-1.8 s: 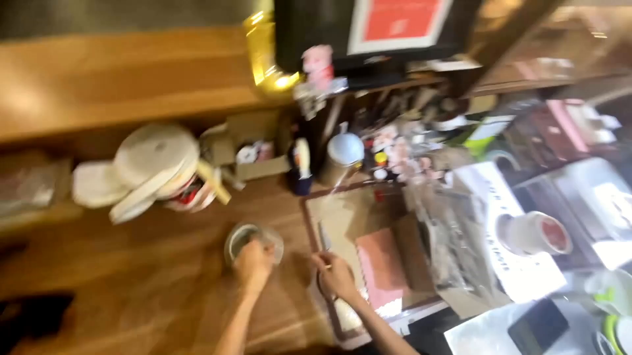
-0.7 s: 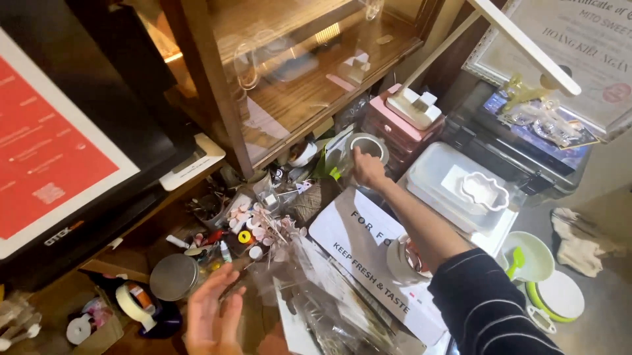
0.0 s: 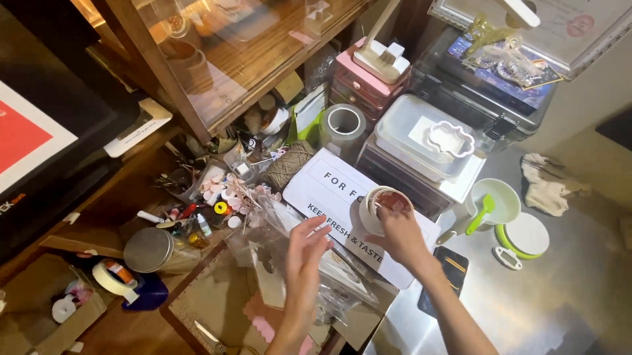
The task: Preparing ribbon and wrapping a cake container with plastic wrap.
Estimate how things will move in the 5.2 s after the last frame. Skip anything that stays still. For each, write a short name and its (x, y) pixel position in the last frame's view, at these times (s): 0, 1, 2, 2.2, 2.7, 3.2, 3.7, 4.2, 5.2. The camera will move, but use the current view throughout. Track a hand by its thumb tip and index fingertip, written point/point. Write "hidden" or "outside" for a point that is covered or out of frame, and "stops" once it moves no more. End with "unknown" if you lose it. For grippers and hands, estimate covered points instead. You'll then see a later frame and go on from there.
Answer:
stack of white tape rolls: (382, 212) (346, 117) hidden hidden hidden hidden hidden hidden (347, 112)
large yellow-handled scissors: (219, 342) (219, 342) (219, 342) (219, 342) (219, 342) (219, 342) (219, 342) (219, 342) (258, 300)
left hand: (323, 235)/(324, 219) (308, 277)/(306, 262) outside outside outside outside outside outside outside
right hand: (362, 240)/(378, 212) (342, 133)/(348, 124) outside outside outside outside outside outside (263, 313)/(266, 294)

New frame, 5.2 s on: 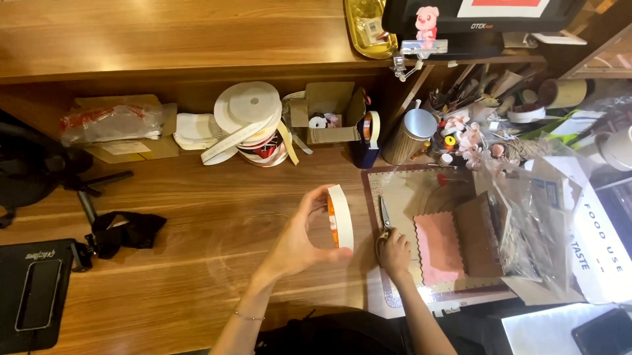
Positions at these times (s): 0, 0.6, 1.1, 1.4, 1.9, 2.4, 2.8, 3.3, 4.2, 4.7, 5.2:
narrow white tape roll with orange core: (339, 220) (373, 238) (514, 264) (582, 267) (615, 248) outside outside outside hidden hidden hidden
large yellow-handled scissors: (386, 231) (458, 253) (577, 302) outside outside outside outside outside hidden outside outside
left hand: (352, 264)/(330, 190) (377, 282)/(382, 201) (529, 300)/(573, 239) (612, 297)/outside outside outside outside outside unknown
right hand: (379, 243)/(394, 232) (478, 269)/(457, 238) (604, 335)/(565, 289) outside outside outside outside outside unknown

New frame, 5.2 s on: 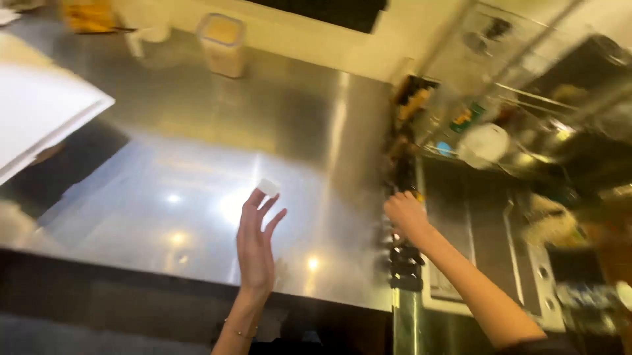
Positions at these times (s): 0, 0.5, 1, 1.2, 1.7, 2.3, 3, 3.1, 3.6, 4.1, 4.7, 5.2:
small piece of white tape: (268, 187) outside outside outside outside hidden hidden hidden hidden hidden hidden hidden
left hand: (248, 210)/(262, 187) outside outside outside outside unknown
right hand: (394, 232)/(393, 214) outside outside outside outside outside outside outside outside unknown

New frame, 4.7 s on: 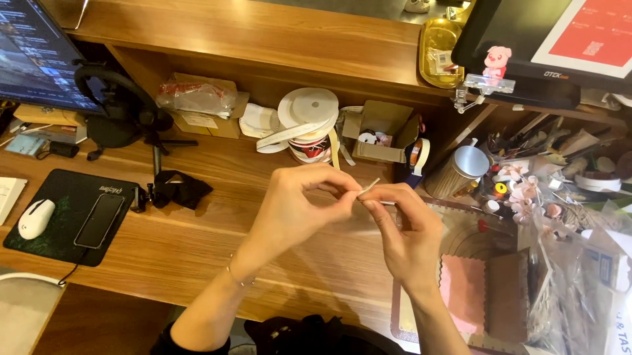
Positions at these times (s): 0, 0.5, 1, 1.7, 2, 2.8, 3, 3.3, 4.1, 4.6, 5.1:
small piece of white tape: (369, 186) (343, 217) (333, 171) (262, 200) stops
clear plastic strip: (355, 232) (343, 251) (320, 202) (211, 252) stops
white ribbon spool: (313, 106) (313, 106) (313, 106) (317, 110) (350, 123) (395, 230) (401, 220) stops
length of white ribbon: hidden hidden hidden hidden hidden (335, 229) (334, 229) (332, 243) (354, 203) (341, 206) (336, 204)
left hand: (355, 197)/(362, 194) (337, 230)/(324, 209) (219, 266)/(229, 253) (171, 247)/(174, 219) (205, 226)/(197, 220) (319, 238)/(316, 225) (342, 248)/(341, 237) (358, 284)/(362, 282) (374, 265)/(374, 250) (350, 260)/(349, 258) (367, 266)/(363, 251)
right hand: (367, 201)/(363, 197) (345, 241)/(342, 237) (338, 186)/(333, 190) (334, 108)/(348, 117) (367, 131)/(363, 127) (402, 237)/(417, 224) (358, 248)/(351, 243) (359, 263)/(355, 262) (379, 242)/(376, 242) (374, 248)/(371, 249) (375, 252)/(372, 253)

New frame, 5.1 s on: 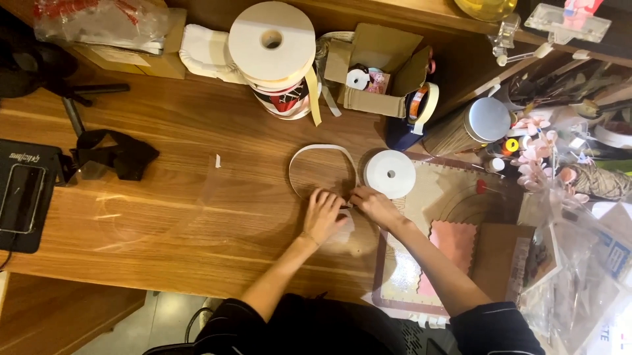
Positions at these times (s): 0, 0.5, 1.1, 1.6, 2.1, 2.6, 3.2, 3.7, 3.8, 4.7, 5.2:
small pink scissors: hidden hidden hidden hidden (373, 246) (350, 244) (355, 229) (353, 232) (353, 229) (425, 193) hidden
left hand: (347, 219)/(343, 205) (350, 211)/(346, 209) (343, 201)/(340, 201) (343, 204)/(344, 204) (330, 203)/(337, 196) (327, 210)/(324, 213) (329, 210)/(325, 214) (327, 210)/(325, 214) (327, 211)/(325, 214) (395, 211)/(391, 180) (391, 203)/(396, 175)
right hand: (356, 204)/(352, 205) (357, 206)/(351, 203) (429, 40)/(438, 59) (447, 55)/(443, 69) (373, 251)/(361, 229) (352, 233)/(335, 248) (355, 216)/(343, 236) (350, 223)/(343, 239) (347, 221)/(341, 237) (414, 199)/(421, 194) (439, 75)/(434, 84)

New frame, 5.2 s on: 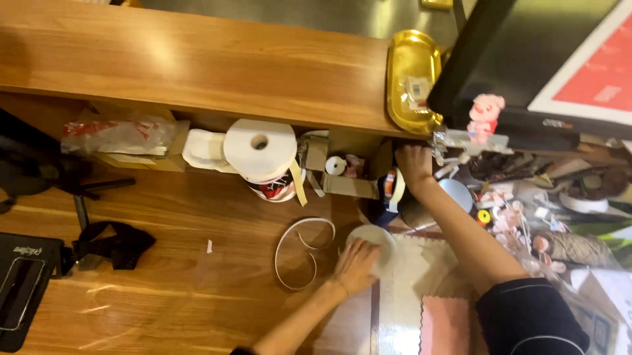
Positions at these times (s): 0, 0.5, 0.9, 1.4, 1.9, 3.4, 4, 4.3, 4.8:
small piece of white tape: (209, 246) (220, 239) (229, 233) (240, 227) hidden hidden hidden hidden hidden
clear plastic strip: (153, 306) (153, 306) (153, 306) (222, 248) (363, 320) hidden hidden hidden hidden
white ribbon spool: (370, 249) (260, 141) (259, 132) (259, 132) (259, 132) hidden hidden hidden hidden
length of white ribbon: (299, 237) (299, 237) (302, 234) (357, 235) (394, 248) (394, 248) hidden hidden hidden
left hand: (378, 276)/(380, 248) (278, 161)/(280, 132) (230, 245)/(221, 228) (228, 250)/(225, 249) (363, 314)/(367, 307) outside outside unknown
right hand: (408, 154)/(405, 161) (402, 150)/(403, 144) (311, 261)/(316, 231) (384, 242)/(383, 237) (373, 300)/(369, 290) outside outside unknown

